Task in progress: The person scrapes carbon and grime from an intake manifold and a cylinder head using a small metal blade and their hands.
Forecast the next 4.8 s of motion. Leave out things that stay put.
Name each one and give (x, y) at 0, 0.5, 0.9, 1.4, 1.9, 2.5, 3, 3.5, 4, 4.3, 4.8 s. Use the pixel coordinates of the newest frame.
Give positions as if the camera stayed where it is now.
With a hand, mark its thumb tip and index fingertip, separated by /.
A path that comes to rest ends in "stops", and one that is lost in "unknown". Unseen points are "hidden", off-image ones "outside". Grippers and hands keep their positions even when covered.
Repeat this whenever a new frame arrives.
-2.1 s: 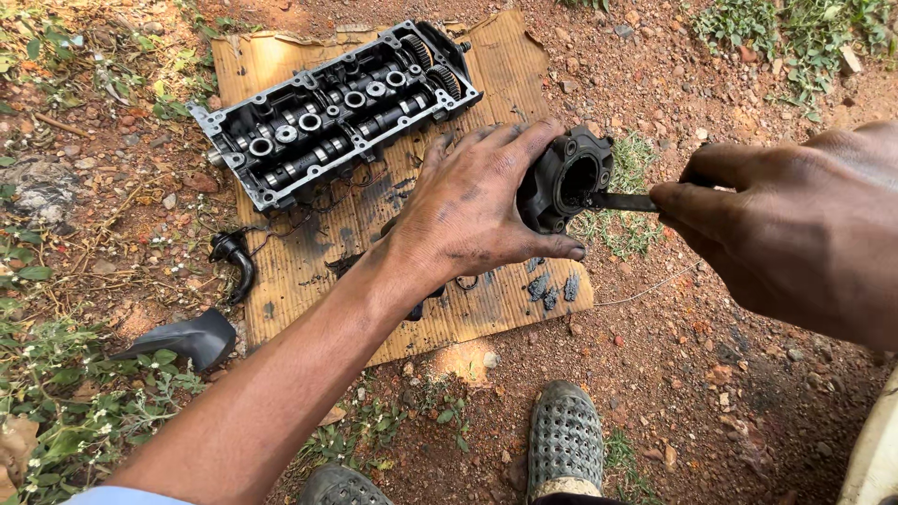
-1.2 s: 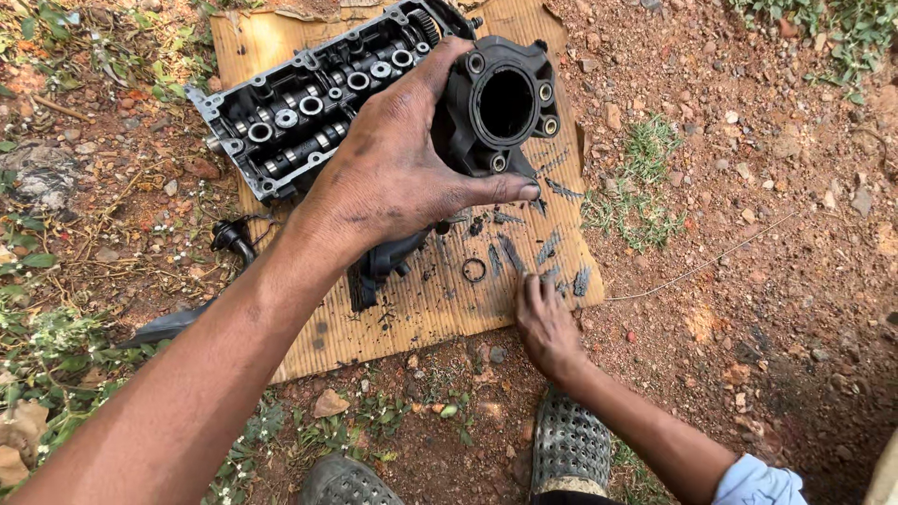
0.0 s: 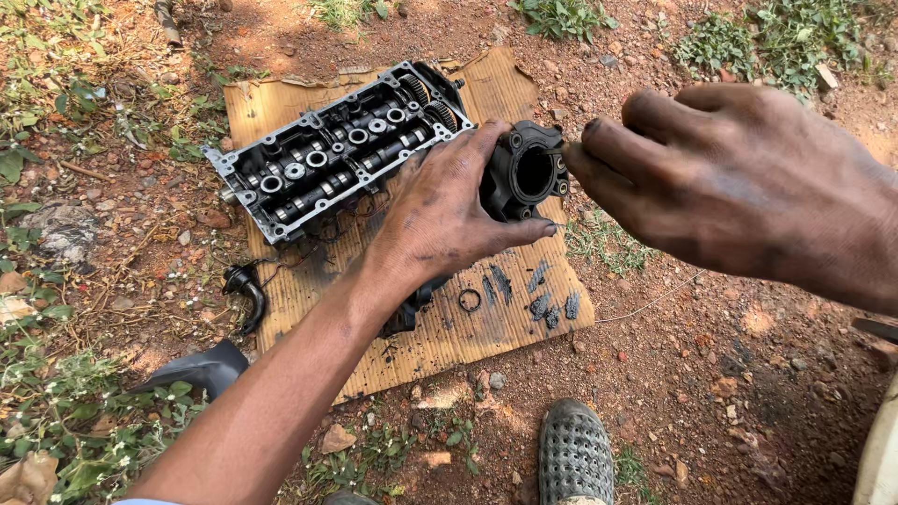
black plastic intake manifold: (505, 185) (520, 207) (425, 185) (428, 187) (424, 192) (430, 203) (429, 203) (432, 208) (438, 215) (458, 212) (501, 219)
metal blade with dark handle: (637, 184) (594, 173) (556, 164) (523, 142) (481, 166) (491, 175) (503, 167) (566, 156) (542, 180) (556, 181) (613, 172)
left hand: (550, 241)/(510, 130) (558, 267)/(521, 157) (473, 238)/(451, 124) (471, 239)/(457, 129) (459, 242)/(454, 144) (456, 258)/(469, 151) (443, 255)/(460, 147) (446, 260)/(471, 158) (448, 270)/(473, 156) (481, 269)/(497, 149) (528, 271)/(526, 165)
right hand: (656, 171)/(580, 145) (649, 218)/(626, 193) (622, 206)/(583, 163) (584, 188)/(543, 150) (536, 194)/(493, 163) (548, 211)/(500, 179) (586, 200)/(533, 187) (612, 196)/(582, 173) (594, 214)/(559, 190) (604, 204)/(584, 193) (645, 177)/(635, 149)

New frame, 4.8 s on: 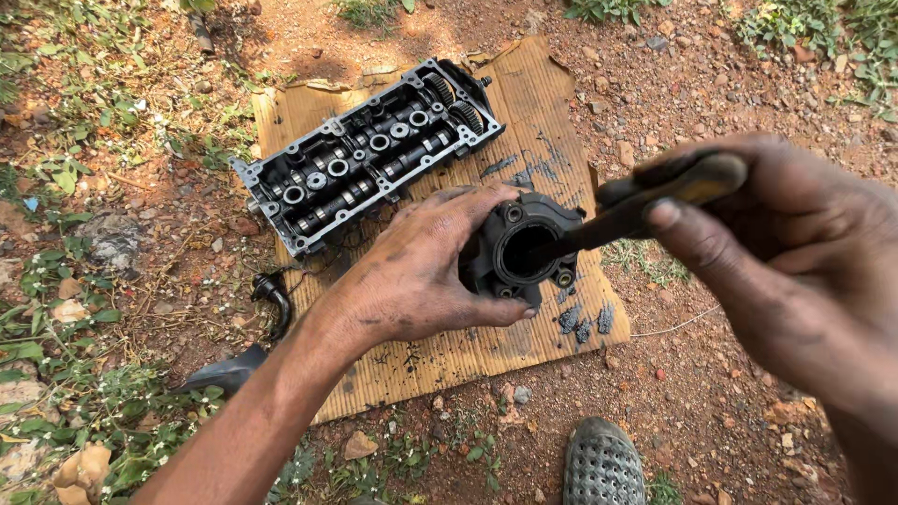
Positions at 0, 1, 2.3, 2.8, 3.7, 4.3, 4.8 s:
black plastic intake manifold: (497, 260) (510, 264) (485, 206) (481, 162) (505, 161) (518, 178) (547, 216)
metal blade with dark handle: (617, 222) (551, 260) (567, 192) (574, 152) (551, 175) (601, 153) (596, 181)
left hand: (524, 318)/(527, 200) (526, 329)/(536, 214) (520, 264)/(495, 140) (535, 208)/(478, 94) (564, 209)/(473, 107) (572, 226)/(487, 129) (592, 267)/(522, 159)
right hand: (653, 230)/(644, 196) (602, 274)/(580, 221) (592, 238)/(583, 216) (612, 196)/(612, 160) (599, 199)/(594, 181) (654, 169)/(633, 144) (620, 144)/(628, 140)

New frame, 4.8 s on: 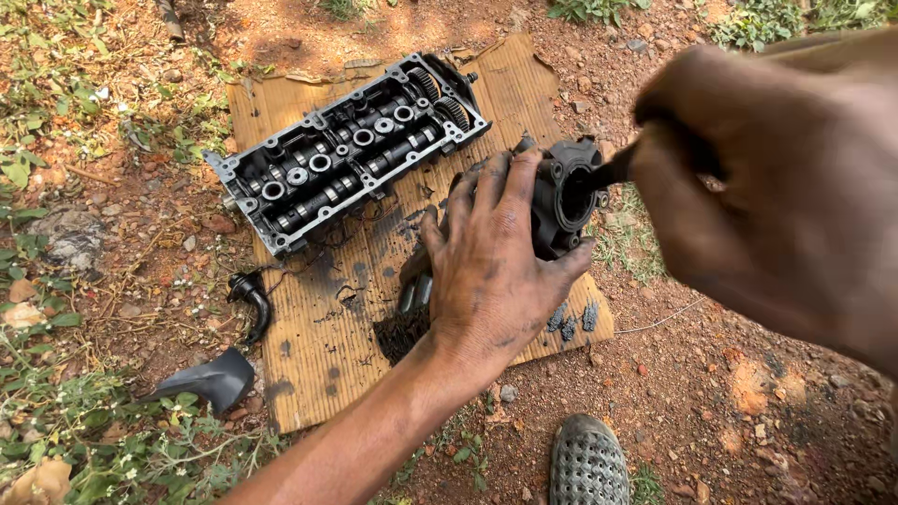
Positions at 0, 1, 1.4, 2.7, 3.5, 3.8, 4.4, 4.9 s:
black plastic intake manifold: (550, 208) (531, 208) (496, 186) (441, 226) (484, 257) (494, 266) (520, 312) (538, 283)
metal blade with dark handle: (613, 170) (564, 181) (557, 163) (541, 204) (548, 232) (592, 237) (601, 308) (613, 308)
left hand: (595, 259)/(525, 150) (580, 258)/(506, 151) (551, 233)/(501, 134) (469, 288)/(479, 172) (497, 329)/(510, 203) (508, 338)/(524, 222) (544, 378)/(563, 253) (548, 349)/(566, 226)
right hand: (640, 131)/(645, 128) (600, 179)/(613, 193) (601, 191)/(571, 170) (635, 255)/(583, 214) (611, 255)/(582, 224) (649, 220)/(627, 225) (634, 338)/(605, 305) (651, 329)/(622, 303)

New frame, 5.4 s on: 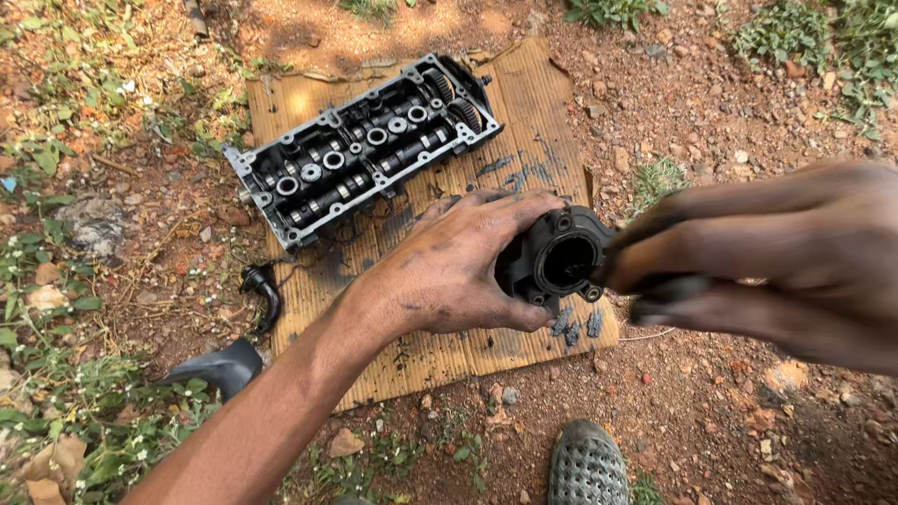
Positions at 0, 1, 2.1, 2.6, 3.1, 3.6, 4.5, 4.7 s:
black plastic intake manifold: (533, 264) (516, 198) (498, 171) (492, 184) (497, 206) (492, 213) (480, 243) (490, 243)
metal blade with dark handle: (638, 285) (626, 177) (636, 182) (585, 203) (559, 208) (541, 216) (599, 201) (547, 221)
left hand: (539, 331)/(558, 222) (558, 256)/(525, 159) (545, 227)/(507, 135) (544, 244)/(511, 133) (537, 274)/(532, 159) (516, 283)/(520, 163) (497, 310)/(529, 194) (505, 314)/(539, 195)
right hand: (656, 315)/(616, 279) (620, 194)/(640, 187) (613, 223)/(628, 194) (595, 227)/(600, 195) (557, 211)/(571, 181) (538, 238)/(546, 201) (581, 243)/(582, 204) (551, 242)/(550, 211)

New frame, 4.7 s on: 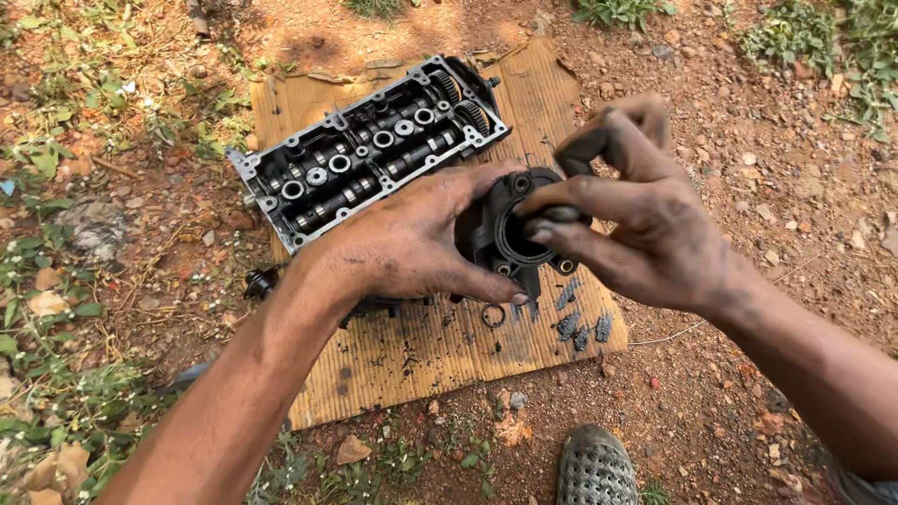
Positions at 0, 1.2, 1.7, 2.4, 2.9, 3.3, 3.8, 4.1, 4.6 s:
black plastic intake manifold: (495, 236) (528, 227) (529, 229) (461, 204) (469, 205) (493, 196) (525, 210) (545, 219) (554, 219)
metal blade with dark handle: (553, 213) (606, 209) (614, 222) (787, 159) (612, 239) (630, 218) (763, 165) (631, 200) (620, 200)
left hand: (510, 307)/(545, 187) (538, 303)/(555, 204) (541, 303)/(562, 188) (492, 249)/(491, 130) (501, 255)/(511, 137) (522, 255)/(529, 149) (562, 275)/(556, 152) (574, 281)/(564, 171) (586, 293)/(567, 173)
right hand: (558, 235)/(557, 204) (619, 221)/(606, 226) (604, 240)/(605, 214) outside/(893, 203) (631, 243)/(625, 234) (629, 249)/(627, 244) (856, 186)/(844, 178) (694, 246)/(700, 214) (629, 217)/(643, 206)

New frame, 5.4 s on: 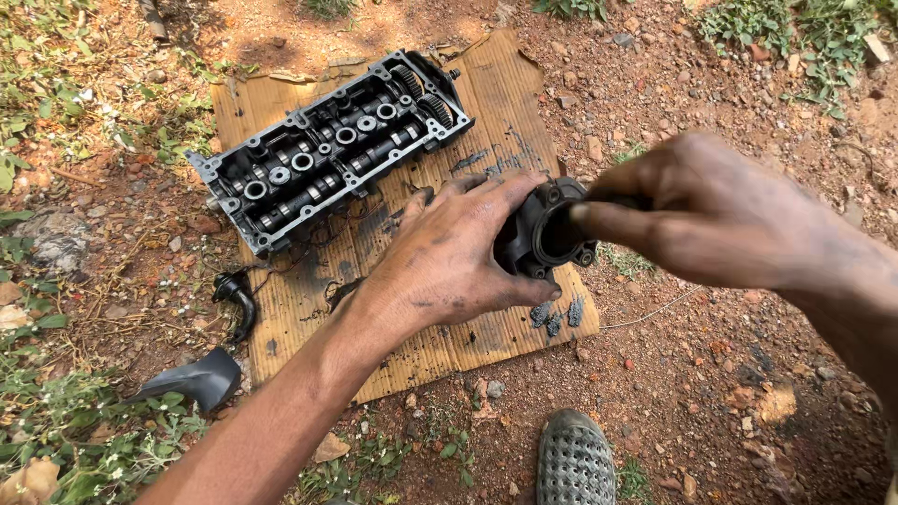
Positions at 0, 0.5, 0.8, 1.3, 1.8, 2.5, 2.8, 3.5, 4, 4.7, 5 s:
black plastic intake manifold: (526, 236) (473, 206) (470, 202) (471, 201) (451, 197) (461, 202) (447, 196) (496, 225) (498, 223) (514, 208) (516, 204)
metal blade with dark handle: (596, 208) (695, 187) (588, 229) (588, 221) (566, 234) (572, 232) (570, 240) (716, 232) (539, 198) (553, 203) (566, 194)
left hand: (550, 311)/(547, 192) (515, 265)/(501, 149) (510, 264)/(497, 161) (511, 261)/(483, 147) (488, 259)/(475, 148) (491, 265)/(468, 143) (486, 255)/(478, 147) (527, 289)/(500, 178) (538, 290)/(513, 179) (550, 273)/(530, 168) (552, 275)/(518, 155)
right hand: (599, 214)/(602, 231) (798, 197)/(766, 203) (603, 239)/(600, 234) (604, 230)/(597, 226) (607, 258)/(582, 236) (586, 230)/(581, 253) (586, 242)/(594, 272) (777, 237)/(771, 210) (575, 221)/(599, 212) (573, 200)/(589, 193) (576, 187)/(593, 209)

